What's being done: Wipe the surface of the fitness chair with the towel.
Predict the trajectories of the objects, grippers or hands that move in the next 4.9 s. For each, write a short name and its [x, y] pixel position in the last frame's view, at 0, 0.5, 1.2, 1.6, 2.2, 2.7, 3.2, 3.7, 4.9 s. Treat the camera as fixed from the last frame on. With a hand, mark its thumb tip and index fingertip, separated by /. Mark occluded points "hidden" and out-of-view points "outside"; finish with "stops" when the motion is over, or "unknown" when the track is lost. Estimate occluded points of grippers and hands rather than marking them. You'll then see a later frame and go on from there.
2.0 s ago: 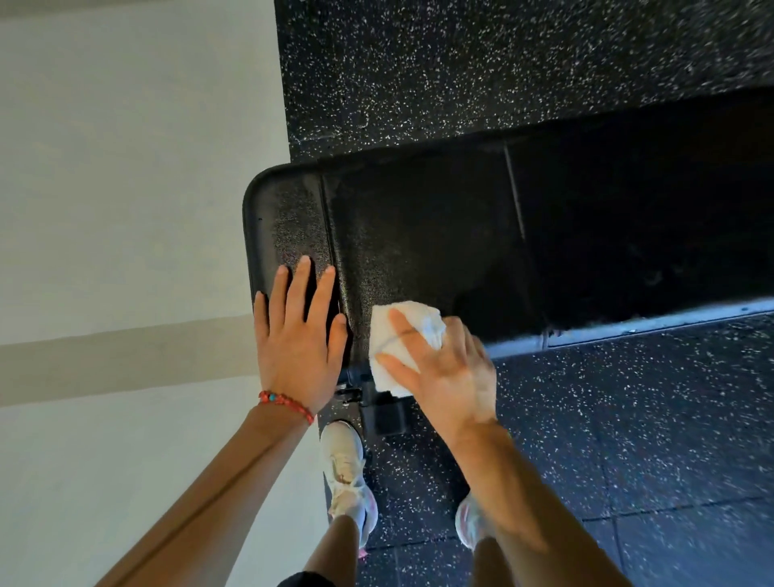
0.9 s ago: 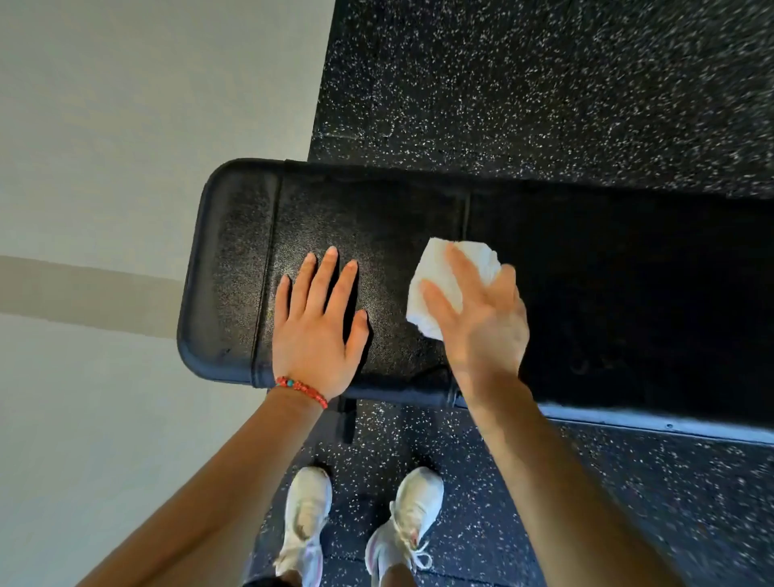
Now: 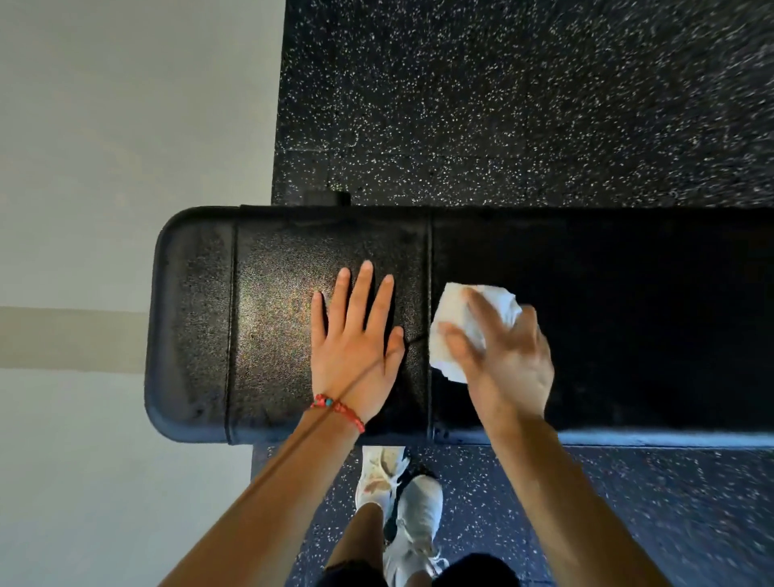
folded white towel: [472, 329] [536, 251] [581, 314] [539, 392] [630, 408] [596, 291] [511, 243] [594, 243] [600, 371]
left hand: [393, 325]/[381, 281] [418, 324]/[406, 284] [419, 354]/[409, 311] [411, 374]/[403, 329] [462, 387]/[443, 339] [474, 357]/[456, 315] [458, 309]/[441, 267] [536, 296]/[511, 255] [530, 364]/[506, 320]
right hand: [440, 328]/[467, 301] [514, 241]/[547, 215] [555, 305]/[586, 280] [519, 388]/[535, 358] [590, 405]/[618, 371] [574, 280]/[602, 252] [487, 232]/[511, 208] [573, 239]/[587, 213] [569, 380]/[590, 344]

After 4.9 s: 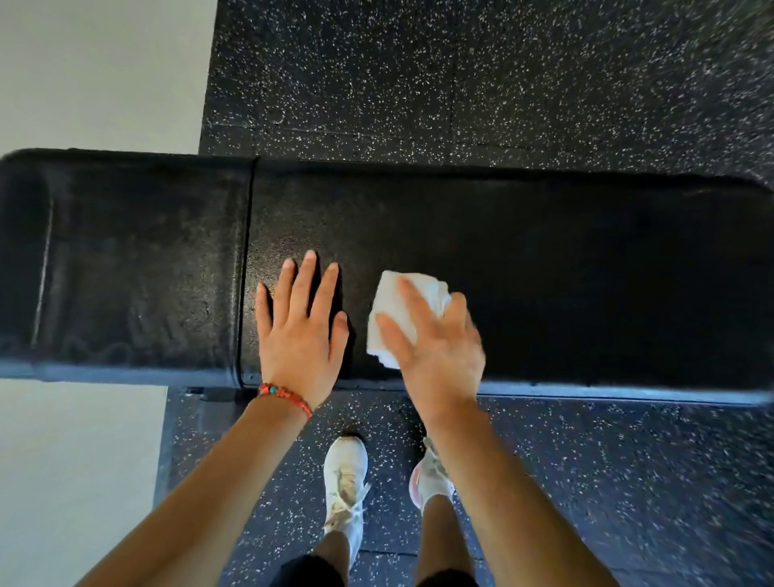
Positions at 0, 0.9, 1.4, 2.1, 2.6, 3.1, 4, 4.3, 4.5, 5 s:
folded white towel: [406, 317] [583, 365] [575, 248] [586, 210] [628, 204] [743, 219] [635, 332] [654, 352] [645, 367] [772, 288]
left hand: [338, 308]/[328, 268] [441, 312]/[430, 270] [474, 295]/[456, 255] [520, 264]/[505, 224] [550, 252]/[528, 214] [595, 265]/[572, 226] [536, 332]/[521, 291] [535, 339]/[520, 296] [569, 344]/[554, 301] [618, 338]/[603, 295]
right hand: [375, 325]/[399, 291] [556, 359]/[571, 331] [552, 238]/[574, 210] [565, 203]/[582, 177] [606, 204]/[629, 182] [713, 208]/[740, 191] [622, 328]/[631, 305] [625, 347]/[646, 319] [635, 362]/[640, 334] [755, 272]/outside

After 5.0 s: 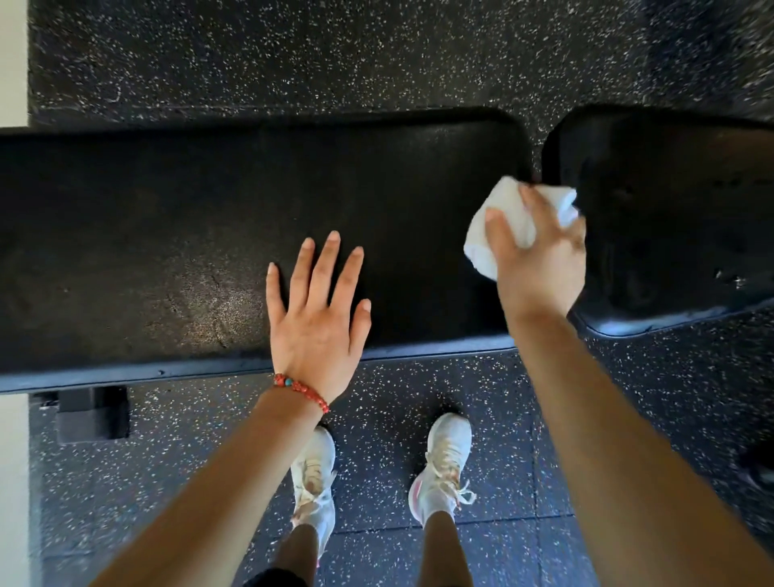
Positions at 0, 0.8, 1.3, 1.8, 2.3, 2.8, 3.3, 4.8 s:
folded white towel: [516, 225] [665, 285] [613, 155] [594, 194] [634, 160] [678, 169] outside [632, 296]
left hand: [360, 296]/[351, 251] [502, 244]/[480, 205] [524, 225]/[505, 184] [517, 225]/[503, 182] [539, 212]/[518, 171] [552, 200]/[529, 165] [621, 219]/[602, 175] [538, 244]/[513, 210]
right hand: [492, 209]/[525, 183] [626, 276]/[654, 245] [591, 144]/[619, 114] [562, 191]/[593, 163] [609, 159]/[633, 127] [653, 164]/[675, 139] outside [619, 283]/[618, 265]

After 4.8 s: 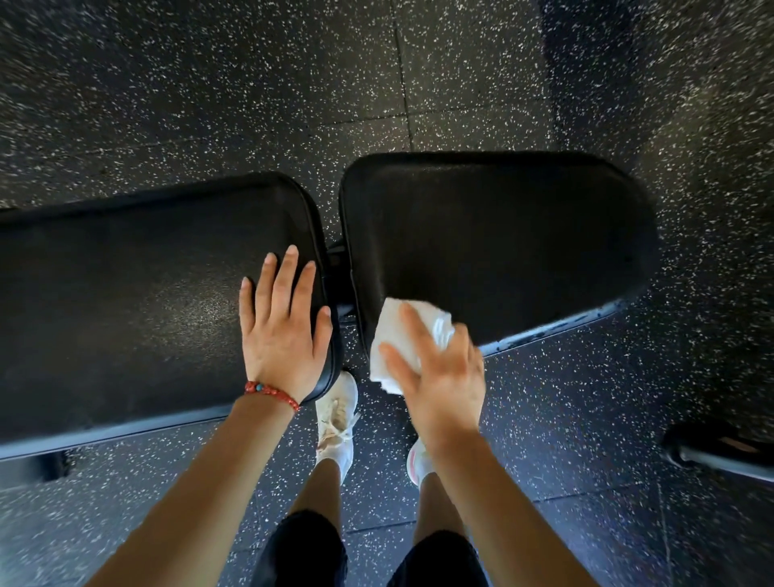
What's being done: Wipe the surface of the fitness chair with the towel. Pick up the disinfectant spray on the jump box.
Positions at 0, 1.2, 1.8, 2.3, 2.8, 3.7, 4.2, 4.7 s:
folded white towel: [409, 344] [696, 374] hidden hidden hidden hidden hidden hidden
left hand: [321, 300]/[304, 266] [518, 331]/[487, 266] unknown
right hand: [386, 336]/[405, 310] [680, 352]/[720, 311] unknown

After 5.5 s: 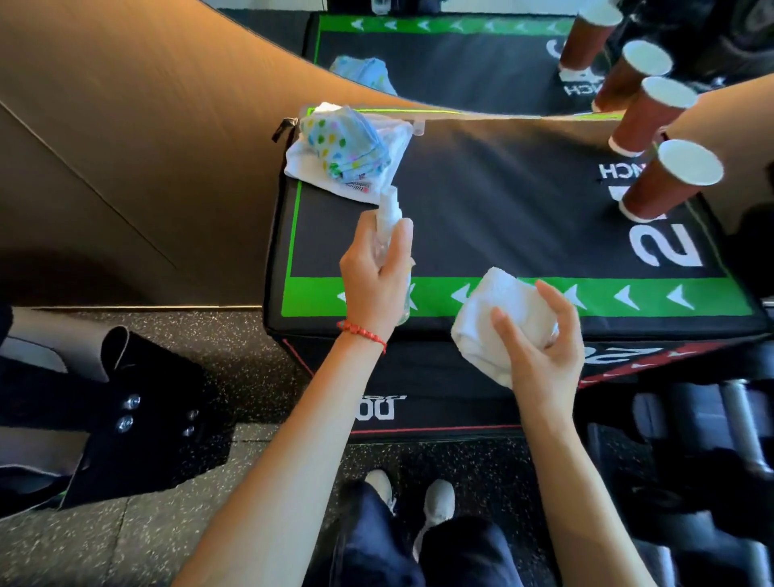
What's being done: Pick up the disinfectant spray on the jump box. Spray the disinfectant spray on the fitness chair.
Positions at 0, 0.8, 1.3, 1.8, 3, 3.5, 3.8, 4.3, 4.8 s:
folded white towel: [502, 326] outside outside outside outside outside hidden hidden hidden
clear disinfectant spray bottle: [392, 254] [659, 553] outside outside outside outside outside outside hidden
left hand: [403, 216]/[402, 233] [737, 518]/[707, 567] outside outside outside outside outside unknown
right hand: [497, 307]/[534, 282] outside outside outside unknown

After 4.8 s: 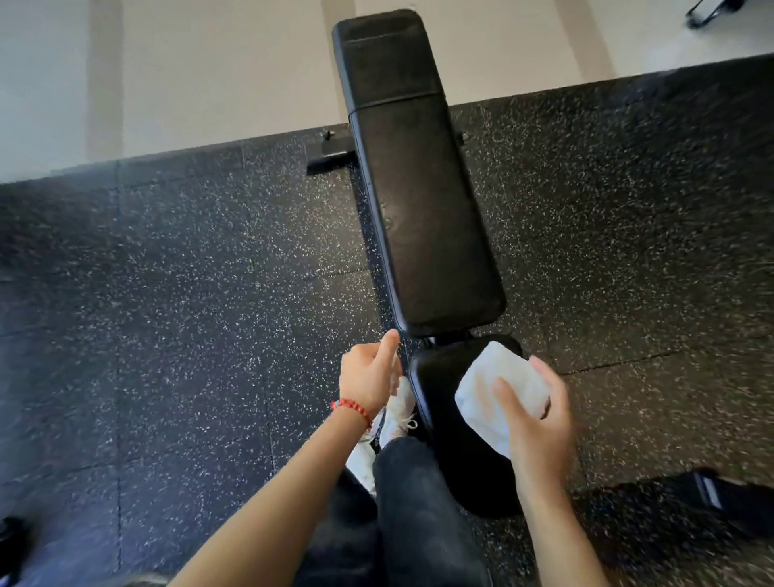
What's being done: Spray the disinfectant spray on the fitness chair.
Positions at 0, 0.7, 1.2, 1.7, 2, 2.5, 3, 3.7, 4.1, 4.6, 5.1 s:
folded white towel: [501, 396] [466, 261] [390, 150] [389, 50] outside outside outside outside outside outside outside
clear disinfectant spray bottle: [380, 397] [357, 283] [289, 142] [298, 51] [313, 4] outside outside outside outside outside outside
left hand: [392, 328]/[397, 382] [367, 221]/[373, 269] [304, 91]/[310, 134] [306, 1]/[318, 53] outside/[326, 10] outside outside outside outside outside outside
right hand: [494, 378]/[526, 354] [459, 248]/[490, 227] [387, 140]/[418, 123] [385, 41]/[412, 24] outside outside outside outside outside outside outside

